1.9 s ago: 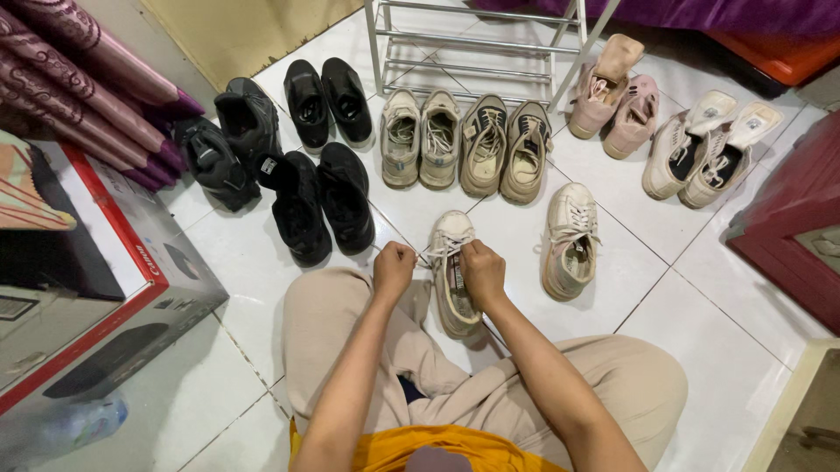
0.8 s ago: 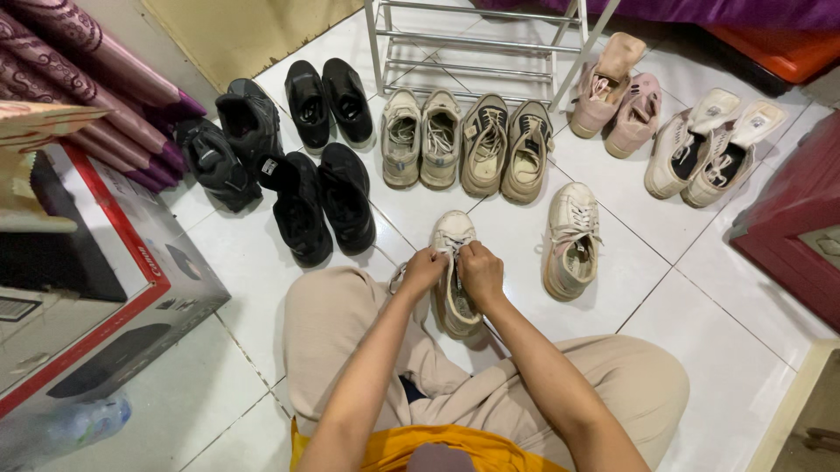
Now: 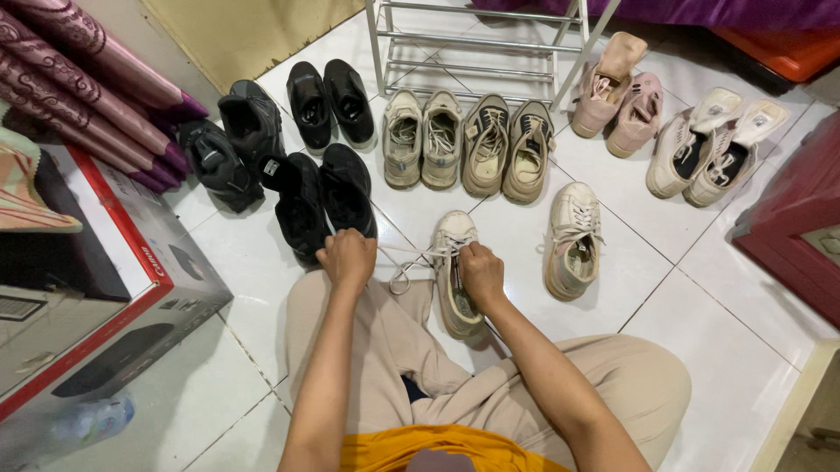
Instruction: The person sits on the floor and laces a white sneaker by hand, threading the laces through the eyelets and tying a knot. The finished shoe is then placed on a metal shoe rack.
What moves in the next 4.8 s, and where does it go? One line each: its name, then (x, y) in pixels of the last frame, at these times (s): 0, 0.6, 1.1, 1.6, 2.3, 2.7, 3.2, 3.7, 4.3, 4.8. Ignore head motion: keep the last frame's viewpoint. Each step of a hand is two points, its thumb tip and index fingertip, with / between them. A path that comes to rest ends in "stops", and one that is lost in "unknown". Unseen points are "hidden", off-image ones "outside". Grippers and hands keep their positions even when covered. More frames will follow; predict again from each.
white shoelace: (417, 262) (442, 251) (440, 255) (443, 252) (438, 256) (440, 255) (449, 256) (446, 256) (447, 254) (438, 254)
left hand: (371, 243)/(365, 246) (446, 253)/(439, 258) (427, 255)/(433, 258) (442, 250)/(437, 267) (418, 256)/(421, 255) (411, 247)/(412, 250) (442, 260)/(439, 269) (440, 262)/(438, 271) (438, 256)/(434, 258) (427, 239)/(425, 233)
right hand: (464, 254)/(465, 259) (463, 255)/(465, 259) (465, 252)/(465, 253) (463, 253)/(463, 252) (468, 249)/(468, 248) (472, 252)/(468, 247) (471, 266)/(477, 258) (470, 269)/(481, 265) (472, 272)/(480, 264) (469, 268)/(478, 257)

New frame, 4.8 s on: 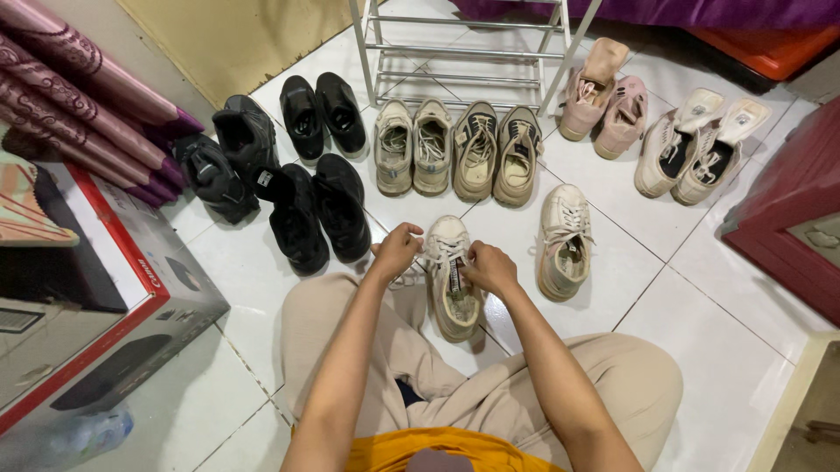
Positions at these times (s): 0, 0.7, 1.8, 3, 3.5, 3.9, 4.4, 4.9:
white shoelace: (433, 256) (445, 239) (476, 218) (451, 244) (456, 256) (460, 257) (464, 259) (476, 259)
left hand: (421, 242)/(420, 236) (434, 215)/(444, 205) (445, 218)/(444, 225) (449, 231)/(450, 234) (455, 260)/(450, 259) (460, 263)/(457, 263) (460, 262)/(457, 261) (458, 261)/(450, 260)
right hand: (464, 269)/(472, 258) (464, 232)/(460, 229) (557, 197)/(544, 195) (465, 243)/(462, 238) (467, 263)/(465, 264) (473, 265)/(465, 263) (473, 259)/(471, 261) (517, 253)/(522, 262)

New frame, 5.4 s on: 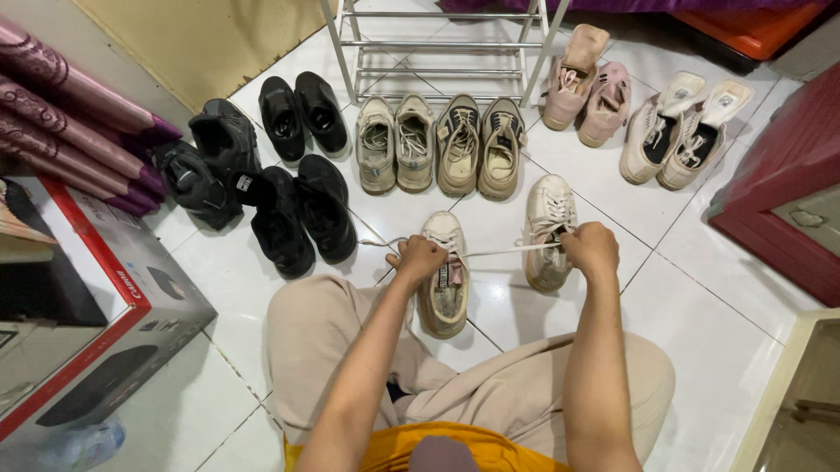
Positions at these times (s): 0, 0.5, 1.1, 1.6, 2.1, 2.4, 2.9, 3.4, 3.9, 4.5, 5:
white shoelace: (486, 252) (464, 255) (457, 253) (468, 257) (457, 253) (457, 253) (463, 255) (463, 252) (460, 252) (455, 253) (455, 256)
left hand: (444, 255)/(440, 259) (446, 250)/(442, 252) (449, 256)/(445, 256) (450, 254)/(442, 253) (448, 252)/(443, 251) (452, 253)/(444, 251) (454, 252)/(451, 252) (454, 255)/(455, 254) (440, 246)/(449, 239) (444, 269)/(435, 261) (443, 271)/(436, 254)
right hand: (564, 237)/(569, 248) (487, 247)/(483, 233) (470, 254)/(470, 258) (503, 254)/(508, 254) (464, 260)/(463, 254) (469, 253)/(468, 262) (484, 260)/(492, 265) (471, 263)/(473, 261) (471, 258)/(477, 265) (481, 258)/(484, 269) (474, 260)/(477, 267)

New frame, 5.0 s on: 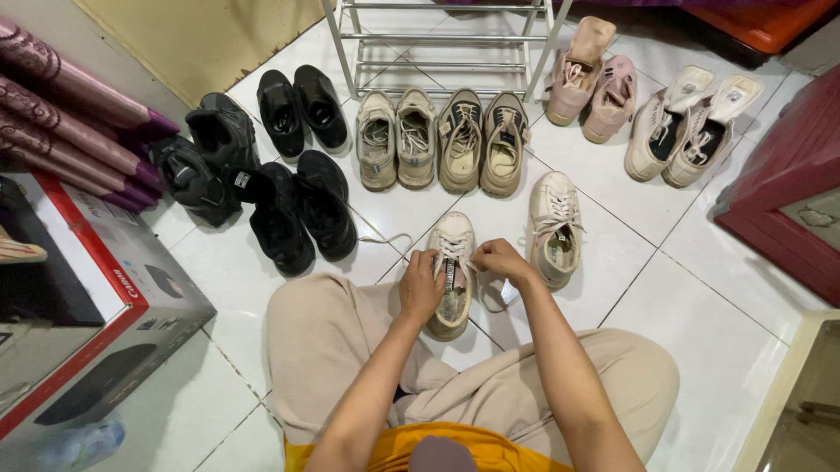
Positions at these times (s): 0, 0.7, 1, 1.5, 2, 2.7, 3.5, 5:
white shoelace: (455, 256) (456, 257) (458, 256) (462, 255) (464, 258) (480, 257) (505, 252) (435, 262)
left hand: (443, 271)/(436, 254) (444, 274)/(442, 248) (445, 275)/(443, 248) (456, 265)/(455, 258) (458, 265)/(457, 254) (440, 270)/(438, 264) stops
right hand: (474, 259)/(477, 266) (474, 256)/(475, 263) (475, 258)/(475, 266) (473, 270)/(475, 256) (473, 265)/(474, 263) (570, 223)/(564, 215) (659, 199)/(686, 198) (444, 271)/(447, 264)

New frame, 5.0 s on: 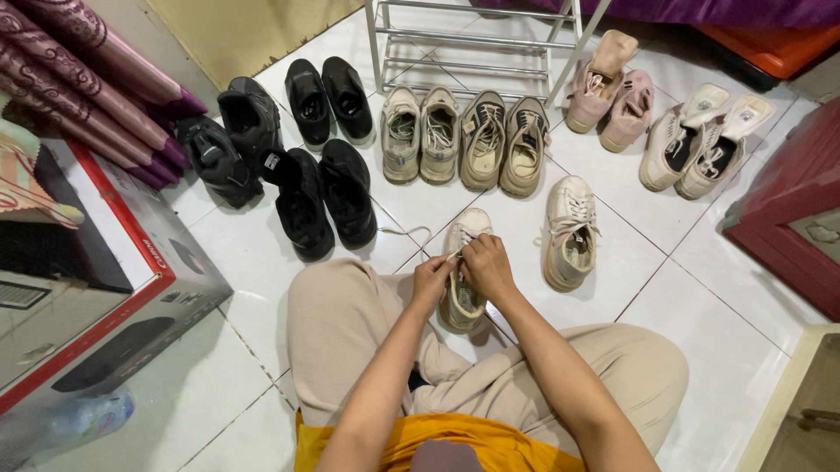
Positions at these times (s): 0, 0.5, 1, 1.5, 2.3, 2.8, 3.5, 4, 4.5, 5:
white shoelace: (454, 256) (454, 256) (455, 254) (436, 252) (450, 246) (428, 253) (443, 249) (452, 249) stops
left hand: (453, 260)/(457, 257) (454, 260)/(457, 256) (452, 251)/(456, 254) (414, 242)/(413, 245) (450, 253)/(446, 255) (407, 243)/(416, 245) (441, 252)/(435, 248) (449, 257)/(445, 258) (446, 254)/(444, 260) (438, 264)/(438, 272)
right hand: (464, 264)/(467, 257) (463, 262)/(467, 257) (461, 260)/(465, 255) (469, 254)/(471, 252) (471, 251)/(474, 250) (469, 253)/(471, 252) (466, 254)/(469, 252) (498, 242)/(491, 237) (482, 250)/(478, 246) (479, 251)/(476, 249)

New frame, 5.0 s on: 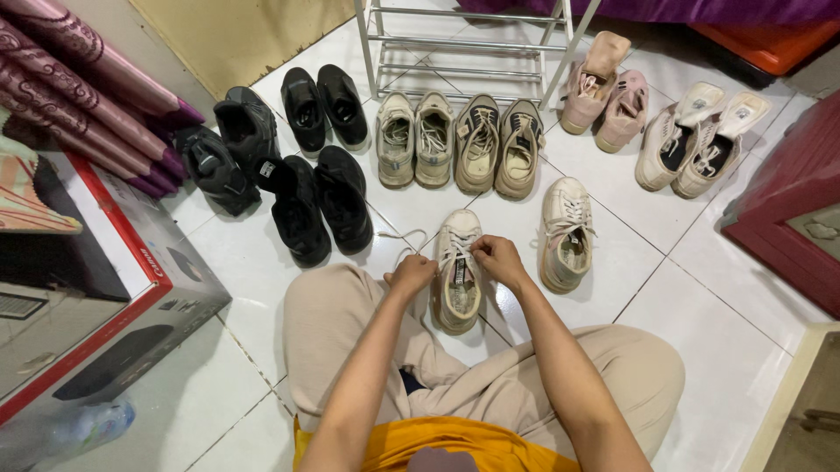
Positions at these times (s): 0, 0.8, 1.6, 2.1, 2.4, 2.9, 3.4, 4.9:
white shoelace: (449, 252) (440, 249) (449, 241) (479, 224) (486, 229) (474, 219) (493, 236) (471, 253)
left hand: (435, 266)/(435, 274) (434, 245)/(446, 249) (449, 220)/(451, 215) (481, 226)/(481, 227) (481, 239)/(479, 240) (432, 230)/(431, 234) (497, 223)/(510, 228) (466, 251)/(465, 252)
right hand: (475, 252)/(473, 250) (475, 251)/(472, 248) (462, 242)/(458, 242) (489, 221)/(481, 217) (507, 212)/(499, 214) (526, 210)/(520, 203) (506, 234)/(501, 220) (481, 262)/(475, 258)

